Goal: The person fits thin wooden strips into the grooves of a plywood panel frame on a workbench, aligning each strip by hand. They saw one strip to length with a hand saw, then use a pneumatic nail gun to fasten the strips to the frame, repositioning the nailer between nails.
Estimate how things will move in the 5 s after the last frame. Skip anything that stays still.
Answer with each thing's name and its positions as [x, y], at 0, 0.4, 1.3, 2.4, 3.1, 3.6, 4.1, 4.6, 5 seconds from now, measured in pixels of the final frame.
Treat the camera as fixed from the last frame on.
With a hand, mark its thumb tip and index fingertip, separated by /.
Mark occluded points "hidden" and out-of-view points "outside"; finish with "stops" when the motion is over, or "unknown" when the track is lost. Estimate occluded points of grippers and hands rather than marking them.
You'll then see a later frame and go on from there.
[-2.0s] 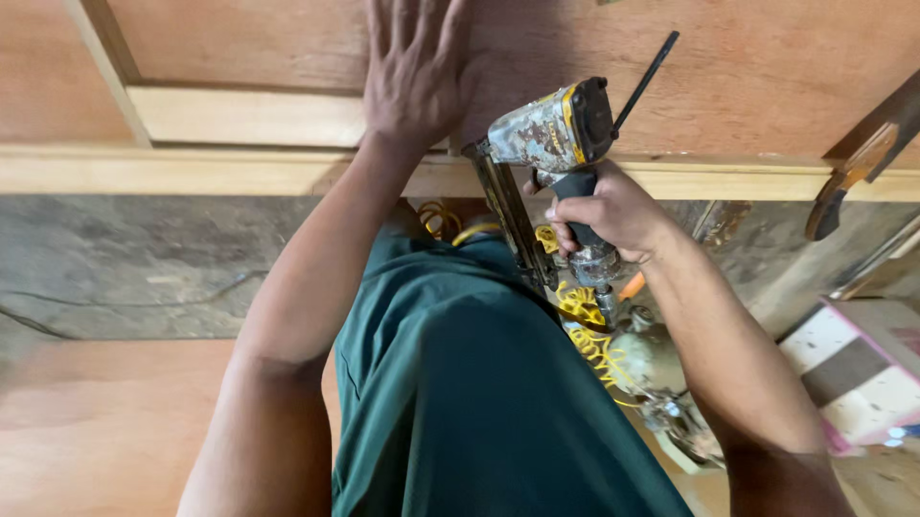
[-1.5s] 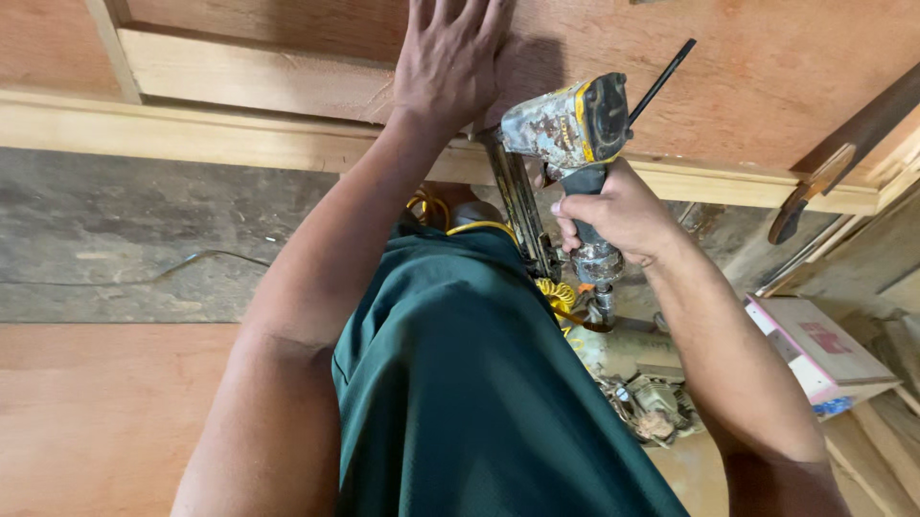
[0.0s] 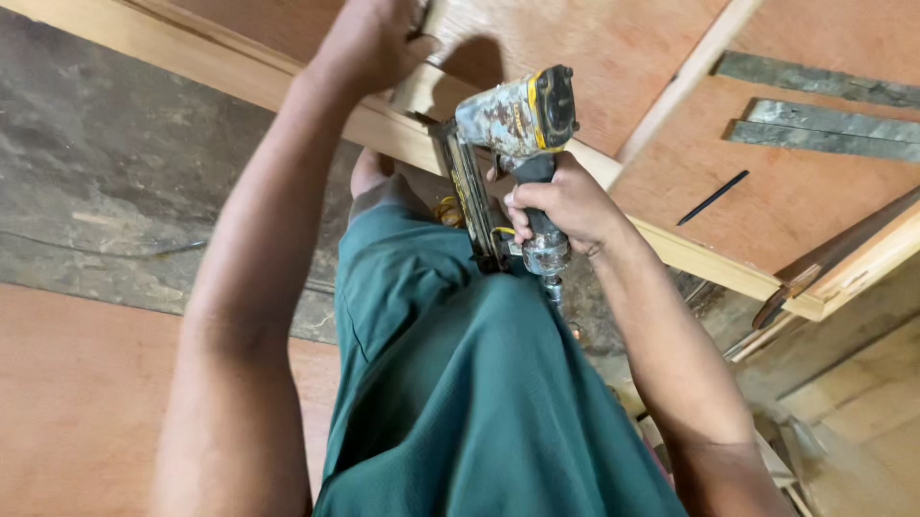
pneumatic nail gun: [515, 155] [495, 146] [553, 195] [639, 228] [636, 220] [634, 225] [634, 227] [637, 234] [634, 236]
left hand: [431, 42]/[418, 16] [457, 70]/[432, 49] [454, 73]/[439, 42] [608, 132]/[603, 119] [606, 136]/[595, 133] [606, 137]/[594, 135] [608, 138]/[600, 113] [562, 121]/[559, 91] [557, 121]/[556, 90]
right hand: [516, 200]/[497, 181] [488, 191]/[475, 175] [539, 237]/[525, 214] [639, 249]/[640, 255] [635, 241]/[634, 246] [633, 244]/[632, 250] [634, 250]/[629, 249] [638, 260]/[612, 243] [634, 260]/[612, 245]

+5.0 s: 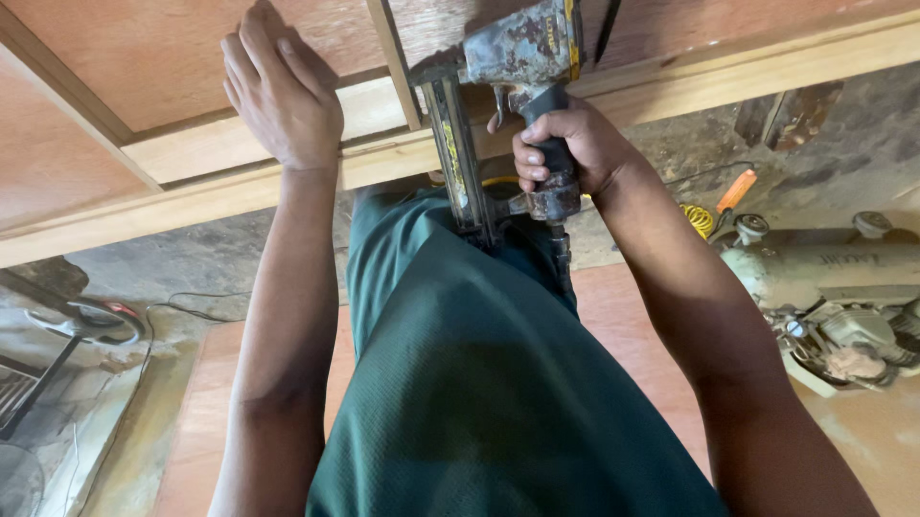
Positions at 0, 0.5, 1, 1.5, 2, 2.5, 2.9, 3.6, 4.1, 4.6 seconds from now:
pneumatic nail gun: [520, 95] [522, 105] [523, 115] [522, 117] [537, 102] [392, 100] [7, 66] [7, 99] [14, 94] outside
yellow coiled air hose: [696, 220] [697, 223] [697, 225] [694, 229] [619, 274] [440, 268] [231, 260] [38, 198] [35, 194] [27, 187]
left hand: [287, 42]/[256, 6] [283, 40]/[253, 3] [281, 41]/[252, 7] [279, 37]/[254, 2] [293, 19]/outside [215, 164]/[167, 160] [304, 126]/[259, 80] [334, 79]/[316, 33] [344, 72]/[341, 30] [339, 68]/[333, 24]
right hand: [532, 133]/[499, 126] [532, 140]/[497, 136] [531, 148]/[498, 144] [531, 150]/[500, 146] [556, 142]/[512, 129] [408, 141]/[394, 126] [62, 110]/[69, 93] [34, 121]/[13, 107] [35, 113]/[7, 99] [9, 106]/outside

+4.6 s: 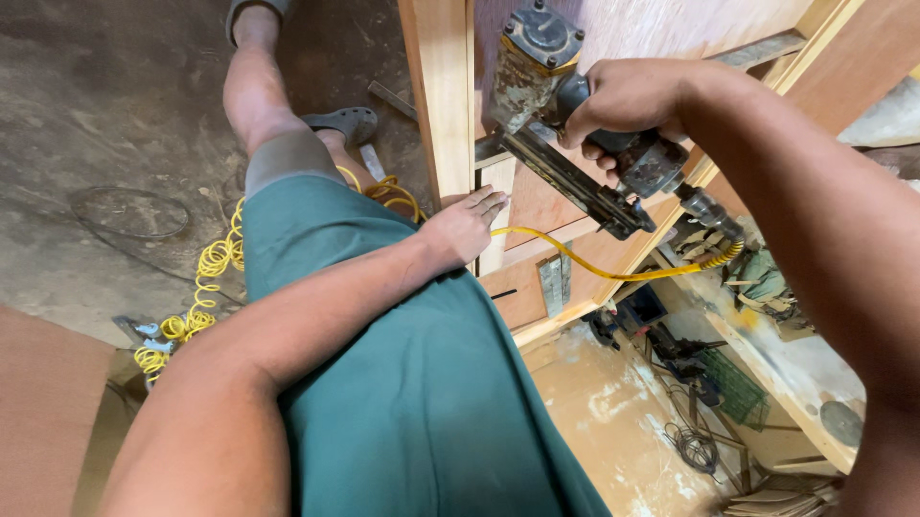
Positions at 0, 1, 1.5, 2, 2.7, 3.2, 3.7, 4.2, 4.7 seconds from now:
pneumatic nail gun: [568, 108] [559, 118] [528, 211] [507, 211] [532, 188] [535, 135] [533, 133] [556, 161] [499, 284]
yellow coiled air hose: [582, 263] [575, 276] [481, 339] [469, 336] [504, 335] [578, 307] [588, 300] [554, 321] hidden
left hand: [479, 237]/[484, 217] [476, 235]/[485, 215] [476, 236]/[472, 224] [455, 233]/[448, 222] [489, 234]/[478, 223] [527, 207]/[520, 217] [525, 205]/[525, 210] [524, 229]/[515, 217] [427, 216]/[432, 176]
right hand: [565, 146]/[583, 151] [566, 157]/[574, 159] [523, 249]/[520, 239] [502, 246]/[494, 226] [532, 219]/[530, 225] [540, 147]/[538, 160] [537, 142]/[533, 153] [563, 198]/[559, 197] [487, 302]/[480, 272]

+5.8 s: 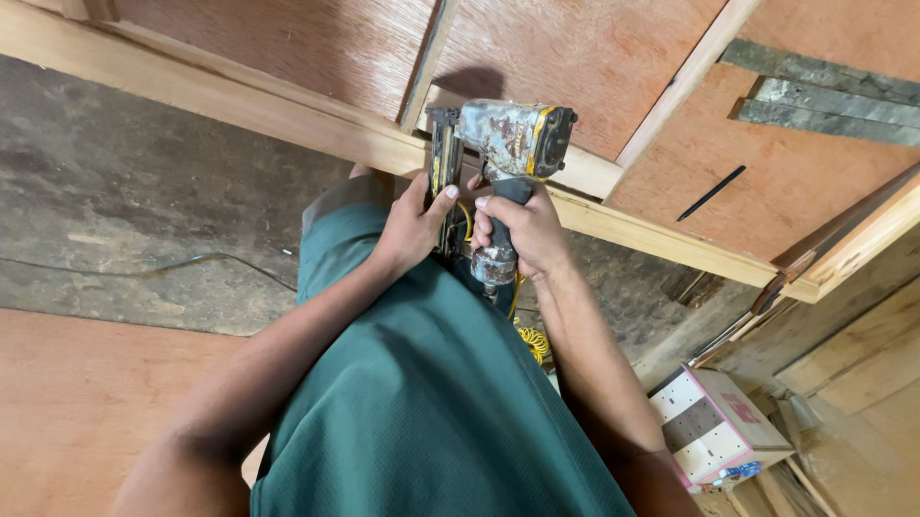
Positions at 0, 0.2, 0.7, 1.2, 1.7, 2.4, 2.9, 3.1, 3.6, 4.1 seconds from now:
pneumatic nail gun: [500, 169] [493, 175] [565, 216] [568, 225] [551, 223] [538, 243] [630, 298] [652, 314] [655, 344] [661, 353]
yellow coiled air hose: [532, 342] [532, 343] [570, 352] [640, 361] [669, 377] [661, 383] [643, 404] [636, 407] [643, 404] [664, 409]
left hand: [452, 191]/[447, 187] [449, 194]/[446, 186] [535, 242]/[519, 223] [558, 194]/[557, 209] [545, 163]/[544, 198] [529, 168]/[523, 202] [588, 180]/[580, 161] [650, 246]/[656, 226] outside [711, 251]/[697, 241]
right hand: [480, 201]/[471, 189] [478, 203]/[466, 191] [542, 249]/[543, 247] [550, 267]/[590, 237] [526, 253]/[555, 243] [520, 280]/[553, 256] [602, 305]/[599, 306] [634, 305]/[627, 312] [636, 336]/[637, 333] [639, 349]/[634, 354]

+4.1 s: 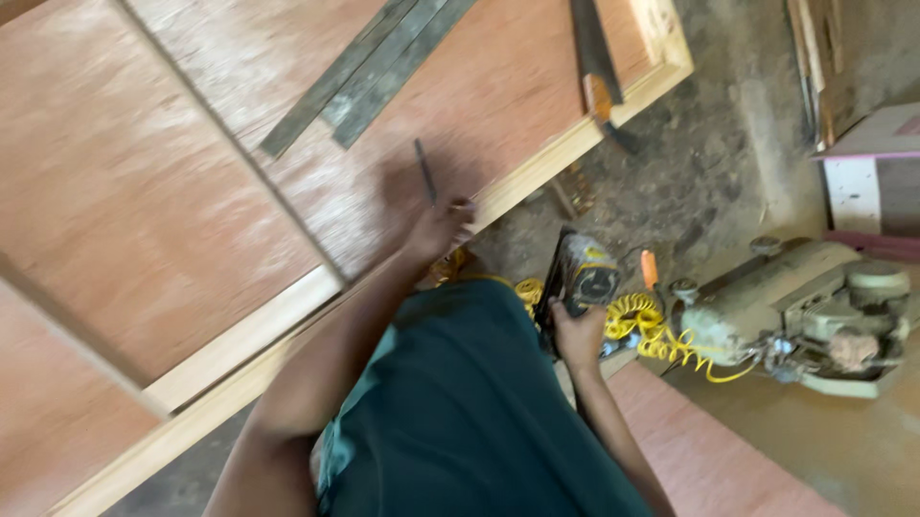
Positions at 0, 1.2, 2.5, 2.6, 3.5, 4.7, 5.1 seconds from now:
pneumatic nail gun: [578, 280] [613, 184] [589, 177] [584, 177] [594, 169] [578, 193] [600, 184]
hand saw: [594, 60] [100, 219] [81, 268] stops
black pencil: [425, 169] [425, 169] [226, 181] [163, 216] [165, 241] stops
thin grey wooden strip: [338, 75] [338, 75] [338, 75] [338, 75] [157, 2] hidden hidden
thin grey wooden strip: [381, 60] [381, 60] [381, 60] [381, 60] [381, 60] outside outside
thin grey wooden strip: [402, 72] [402, 72] [402, 72] [402, 72] [402, 72] [429, 10] [485, 1]
yellow coiled air hose: [635, 319] hidden hidden hidden hidden hidden [663, 266]
left hand: [476, 200]/[477, 195] [154, 289]/[156, 275] [250, 171]/[246, 168] [193, 215]/[181, 209] [193, 221]/[157, 202] [322, 126]/[294, 86] [444, 123]/[406, 85]
right hand: [555, 299]/[560, 306] [594, 209]/[598, 209] [566, 196]/[572, 197] [570, 201]/[576, 202] [572, 200]/[586, 191] [565, 225]/[571, 235] [584, 211]/[588, 216]

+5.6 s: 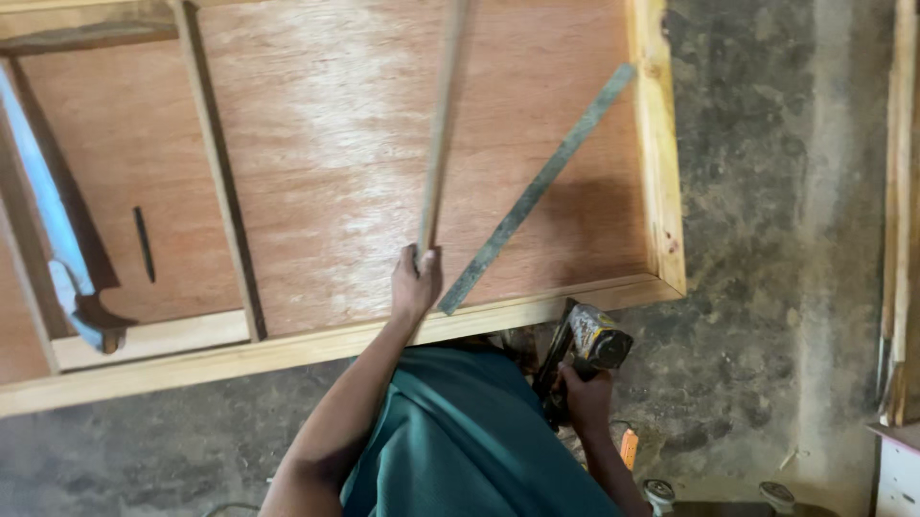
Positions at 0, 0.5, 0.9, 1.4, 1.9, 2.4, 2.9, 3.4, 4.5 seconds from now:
pneumatic nail gun: [586, 348] [563, 322] [539, 331] [540, 332] [540, 332] [596, 354] [604, 383] [592, 356] [593, 341]
thin grey wooden strip: [443, 129] [394, 202] [379, 217] [384, 218] [383, 219] [541, 157] [539, 177] stops
thin grey wooden strip: [538, 190] [538, 190] [538, 190] [538, 190] [538, 190] [538, 190] [550, 169] [422, 184] [387, 191]
left hand: [433, 253]/[423, 249] [427, 248]/[414, 253] [406, 250]/[401, 246] [415, 229]/[420, 247] [413, 227]/[416, 246] [538, 199]/[530, 214] [551, 217]/[533, 204] [434, 192]/[431, 178] [397, 189]/[374, 174]
right hand: [562, 365]/[563, 377] [542, 344]/[547, 348] [523, 359]/[526, 366] [523, 360]/[529, 365] [524, 360]/[532, 355] [569, 367]/[568, 375] [580, 391]/[577, 401] [565, 370]/[564, 380] [568, 361]/[577, 361]

